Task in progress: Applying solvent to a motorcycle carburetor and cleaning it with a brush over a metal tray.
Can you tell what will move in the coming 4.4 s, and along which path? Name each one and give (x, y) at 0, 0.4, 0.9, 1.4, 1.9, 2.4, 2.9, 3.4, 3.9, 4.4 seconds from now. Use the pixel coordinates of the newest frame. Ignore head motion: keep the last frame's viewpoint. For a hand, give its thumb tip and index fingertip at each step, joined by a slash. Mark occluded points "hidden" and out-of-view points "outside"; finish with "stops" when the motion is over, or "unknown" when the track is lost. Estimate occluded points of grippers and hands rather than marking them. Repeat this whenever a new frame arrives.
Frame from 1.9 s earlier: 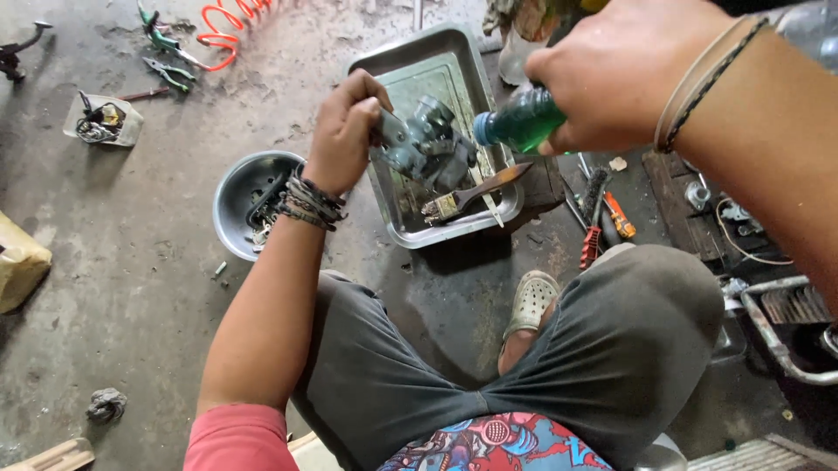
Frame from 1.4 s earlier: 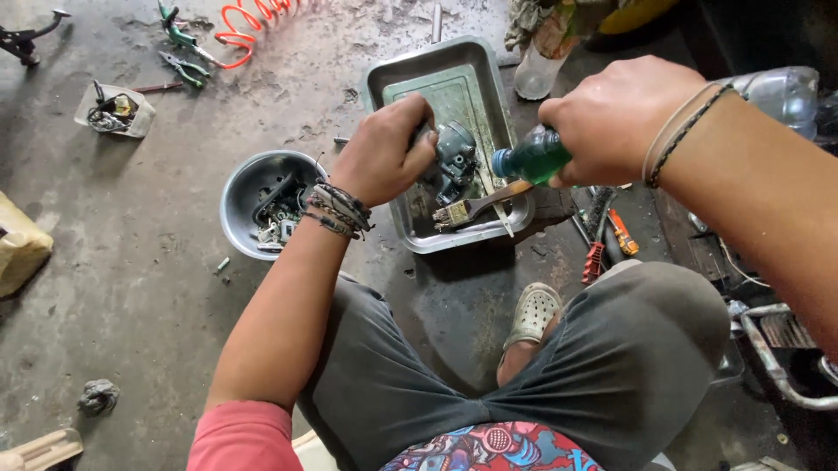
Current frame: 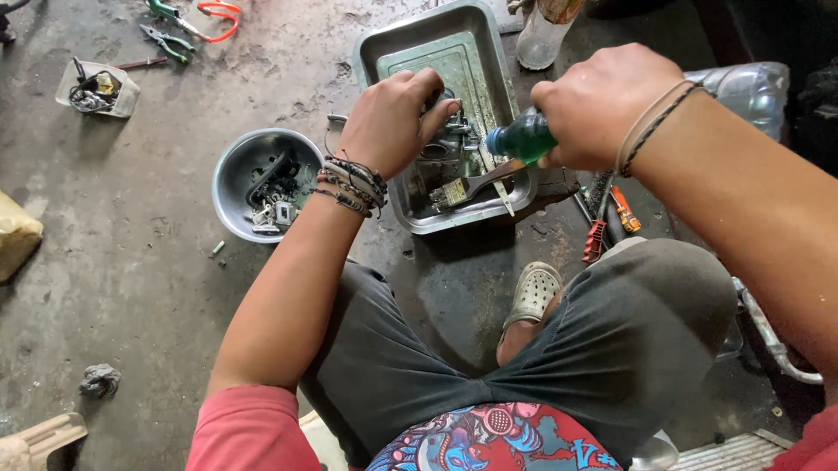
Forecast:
grey metal carburetor: (440, 131) (432, 120) (424, 99) (417, 94) (420, 107) (419, 108) (423, 102) (425, 104) (413, 109) (416, 108)
blue-capped plastic bottle of green solvent: (628, 118) (638, 111) (616, 117) (562, 162) (566, 179) (564, 183) (579, 177) (584, 176) (578, 180) (566, 173)
left hand: (459, 101)/(434, 101) (441, 76)/(408, 82) (410, 42)/(386, 70) (392, 53)/(384, 68) (398, 59)/(385, 81) (409, 70)/(386, 81) (421, 62)/(382, 87) (426, 64)/(383, 89) (399, 53)/(370, 90) (402, 47)/(368, 98)
right hand: (541, 164)/(559, 115) (545, 156)/(565, 110) (530, 152)/(565, 108) (510, 164)/(547, 139) (522, 177)/(553, 163) (518, 184)/(554, 159) (530, 178)/(568, 147) (537, 178)/(577, 149) (532, 185)/(571, 154) (524, 177)/(565, 146)

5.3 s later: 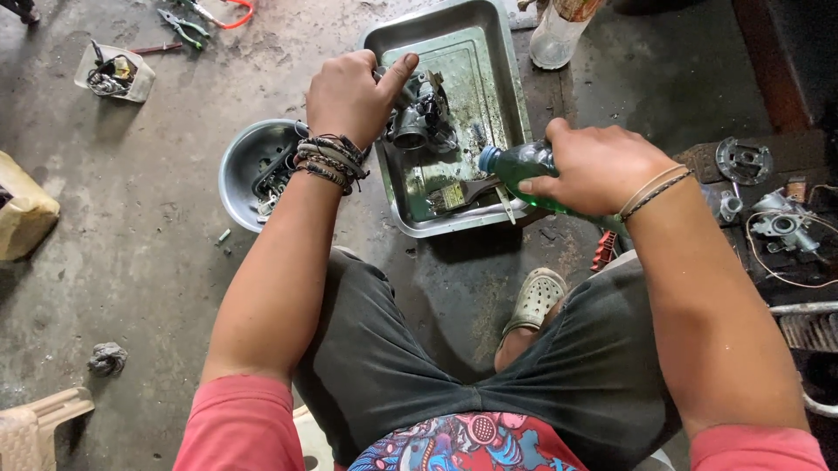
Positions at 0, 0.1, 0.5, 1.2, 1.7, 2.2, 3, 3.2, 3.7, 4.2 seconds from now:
grey metal carburetor: (418, 113) (418, 111) (417, 112) (422, 116) (432, 109) (440, 104) (434, 107) (435, 109) (440, 91) (429, 85)
blue-capped plastic bottle of green solvent: (567, 187) (568, 187) (569, 185) (569, 186) (573, 186) (572, 187) (579, 187) (580, 189) (585, 186) (594, 188)
left hand: (415, 54)/(372, 94) (413, 53)/(371, 94) (416, 57)/(374, 92) (419, 66)/(384, 82) (436, 78)/(414, 78) (431, 80)/(418, 75) (414, 77)/(414, 69) (412, 76)/(416, 70) (386, 44)/(404, 48) (371, 46)/(389, 54)
right hand: (524, 187)/(566, 156) (525, 188)/(567, 157) (524, 188)/(568, 158) (526, 186)/(569, 155) (526, 186)/(570, 157) (526, 186)/(568, 159) (532, 184)/(575, 158) (531, 188)/(576, 157) (538, 184)/(583, 154) (543, 181)/(582, 142)

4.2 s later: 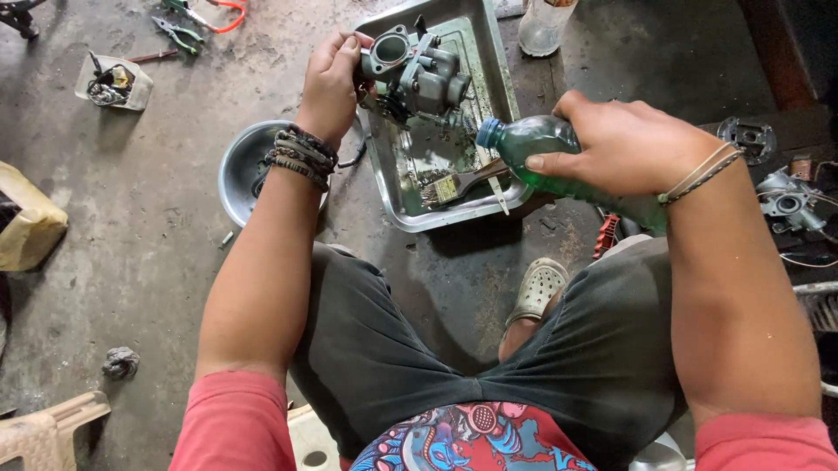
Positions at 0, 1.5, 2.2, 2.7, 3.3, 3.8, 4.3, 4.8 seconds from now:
grey metal carburetor: (415, 77) (401, 44) (398, 51) (397, 51) (404, 49) (407, 52) (408, 54) (410, 58)
blue-capped plastic bottle of green solvent: (583, 173) (531, 188) (519, 196) (527, 194) (518, 203) (515, 204) (519, 202) (524, 193)
left hand: (354, 41)/(373, 48) (336, 52)/(354, 68) (330, 45)/(348, 58) (327, 46)/(345, 65) (334, 48)/(355, 65) stops
right hand: (531, 168)/(570, 126) (484, 141)/(485, 133) (469, 129)/(487, 174) (478, 127)/(490, 169) (466, 142)/(480, 179) (463, 147)/(478, 181) (465, 145)/(482, 180) (474, 130)/(492, 168)

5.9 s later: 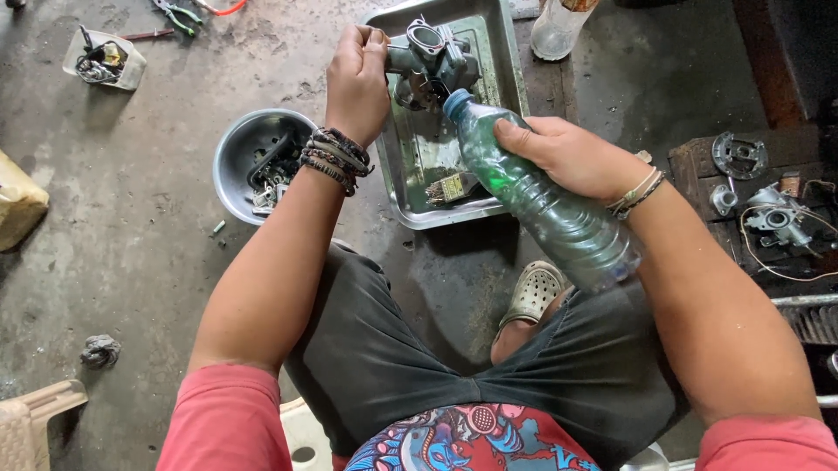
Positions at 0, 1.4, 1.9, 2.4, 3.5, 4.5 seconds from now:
grey metal carburetor: (429, 63) (448, 60) (442, 74) (444, 79) (453, 76) (445, 88)
blue-capped plastic bottle of green solvent: (543, 195) (542, 209) (552, 193) (561, 193) (568, 185) (570, 202)
left hand: (377, 33)/(388, 49) (407, 44)/(414, 33) (400, 55)/(413, 48) (403, 64)/(420, 55) (433, 93)/(449, 77) (427, 112)/(436, 114)
right hand: (497, 125)/(504, 166) (486, 144)/(493, 180) (503, 132)/(505, 162) (512, 126)/(521, 164) (523, 114)/(530, 153) (517, 137)/(518, 171)

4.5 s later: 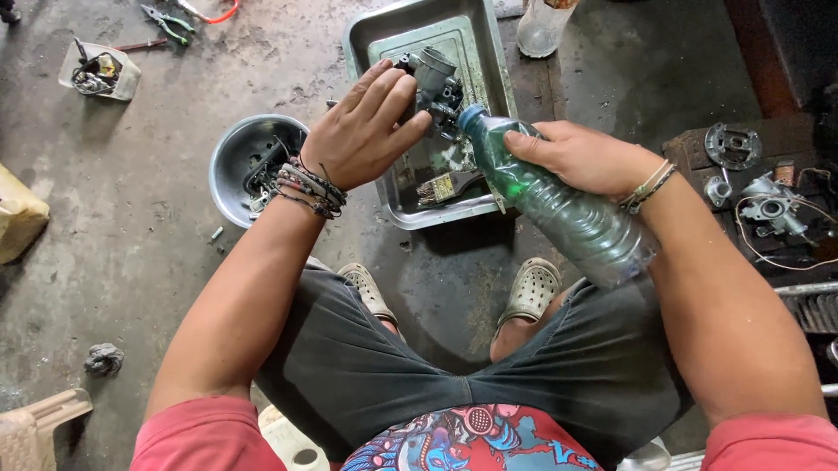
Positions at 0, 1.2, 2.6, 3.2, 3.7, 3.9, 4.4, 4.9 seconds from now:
blue-capped plastic bottle of green solvent: (559, 199) (539, 193) (541, 195) (544, 185) (544, 190) stops
left hand: (413, 113)/(422, 115) (366, 94)/(402, 70) (373, 85)/(401, 65) (372, 83)/(402, 67) (380, 84)/(406, 72) (376, 88)/(406, 73) (392, 89)/(409, 78) (389, 86)/(405, 78)
right hand: (504, 136)/(507, 169) (486, 139)/(501, 168) (487, 143)/(505, 168) (493, 130)/(521, 146) (490, 138)/(519, 164) (490, 141)/(510, 154) (487, 141)/(504, 165) (490, 139)/(504, 163)

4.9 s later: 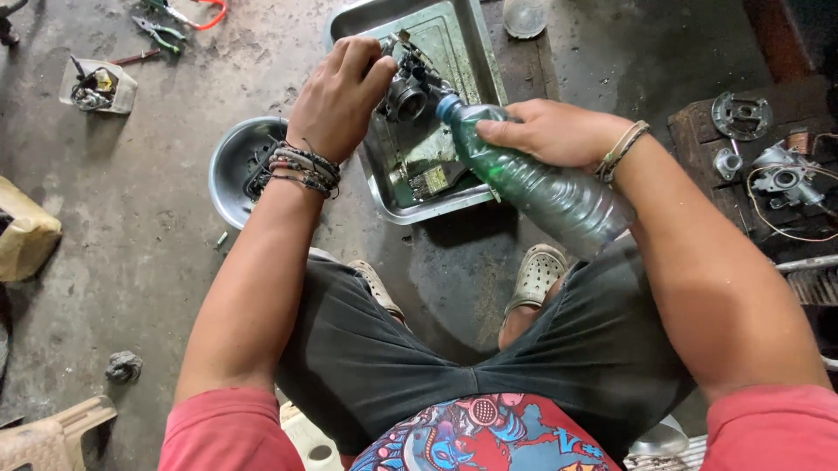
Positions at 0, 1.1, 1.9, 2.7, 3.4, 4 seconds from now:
grey metal carburetor: (409, 81) (389, 68) (378, 65) (366, 86) (361, 81) (360, 75)
blue-capped plastic bottle of green solvent: (536, 178) (550, 198) (559, 193) (545, 214) (539, 218) (540, 191)
left hand: (371, 80)/(386, 70) (354, 47)/(366, 16) (323, 50)/(332, 39) (330, 53)/(343, 29) (325, 54)/(344, 32) (312, 60)/(319, 56)
right hand: (476, 126)/(494, 151) (490, 150)/(498, 175) (499, 135)/(504, 159) (482, 164)/(472, 173) (473, 170)/(476, 188) (483, 142)/(483, 147)

